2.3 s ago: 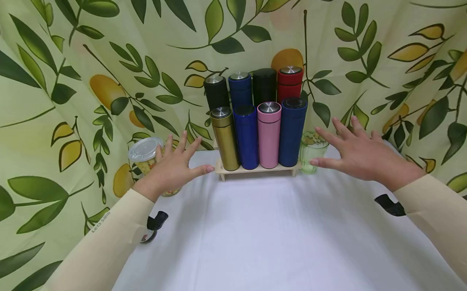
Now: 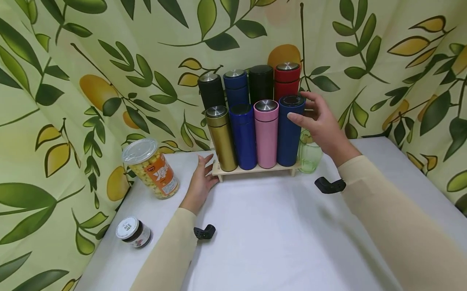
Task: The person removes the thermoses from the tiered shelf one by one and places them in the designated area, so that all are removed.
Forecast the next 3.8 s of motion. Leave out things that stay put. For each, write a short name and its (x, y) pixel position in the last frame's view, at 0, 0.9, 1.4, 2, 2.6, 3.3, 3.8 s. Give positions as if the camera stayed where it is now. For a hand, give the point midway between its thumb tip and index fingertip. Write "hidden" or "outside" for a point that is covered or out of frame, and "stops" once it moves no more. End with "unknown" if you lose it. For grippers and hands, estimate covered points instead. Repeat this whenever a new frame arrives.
navy thermos with dark lid: (290, 132) (291, 132) (292, 127) (308, 107) (357, 83) (353, 107) (342, 123)
left hand: (208, 155) (217, 166) stops
right hand: (300, 100) (296, 108) (298, 100) (323, 74) (384, 47) (372, 79) (357, 98)

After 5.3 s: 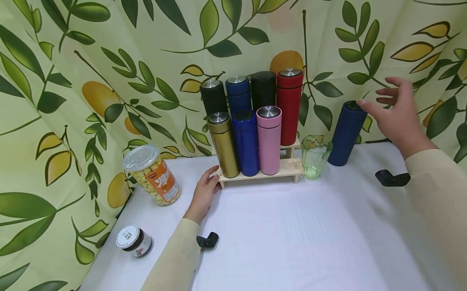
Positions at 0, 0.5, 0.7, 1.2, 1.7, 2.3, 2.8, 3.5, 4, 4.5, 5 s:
pink thermos: (269, 141) (269, 141) (269, 141) (269, 141) (269, 141) (269, 141) (270, 141) (282, 127) (316, 112) (356, 110) (373, 117)
right hand: (381, 87) (368, 73) (351, 76) (306, 96) (280, 116) (273, 131) (273, 132) (287, 117) (324, 100) (366, 98) (385, 105)

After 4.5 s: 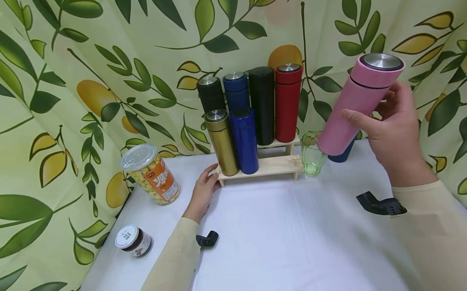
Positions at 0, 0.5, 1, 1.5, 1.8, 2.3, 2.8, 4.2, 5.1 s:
pink thermos: (356, 105) (374, 112) (364, 128) (360, 140) (361, 143) (364, 141) (375, 136) (372, 129) (372, 129)
right hand: (367, 93) (386, 100) (378, 115) (370, 127) (369, 129) (375, 128) (388, 123) (383, 116) (407, 109)

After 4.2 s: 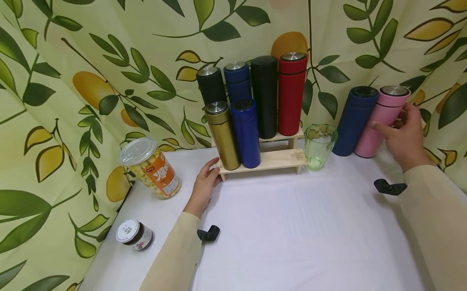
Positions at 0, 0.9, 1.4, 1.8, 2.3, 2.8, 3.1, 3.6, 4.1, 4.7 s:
right hand: (392, 109) (419, 101) (463, 65) (458, 53) (379, 83) (315, 115) (289, 129) (268, 136) (255, 135) (252, 135)

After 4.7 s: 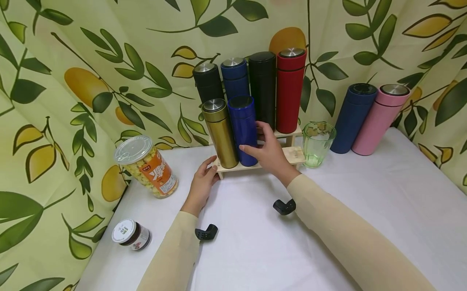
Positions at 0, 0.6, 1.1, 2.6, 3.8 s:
glossy royal blue thermos: (245, 132) (248, 137) (261, 140) (377, 94) (431, 96)
right hand: (250, 133) (252, 140) (265, 144) (374, 106) (444, 99)

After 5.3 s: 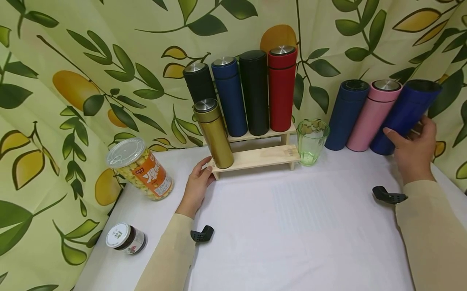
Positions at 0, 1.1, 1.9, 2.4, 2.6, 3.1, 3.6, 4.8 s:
right hand: (410, 119) (424, 112) (444, 95) (422, 92) (409, 92) (365, 101) (321, 115) (228, 138)

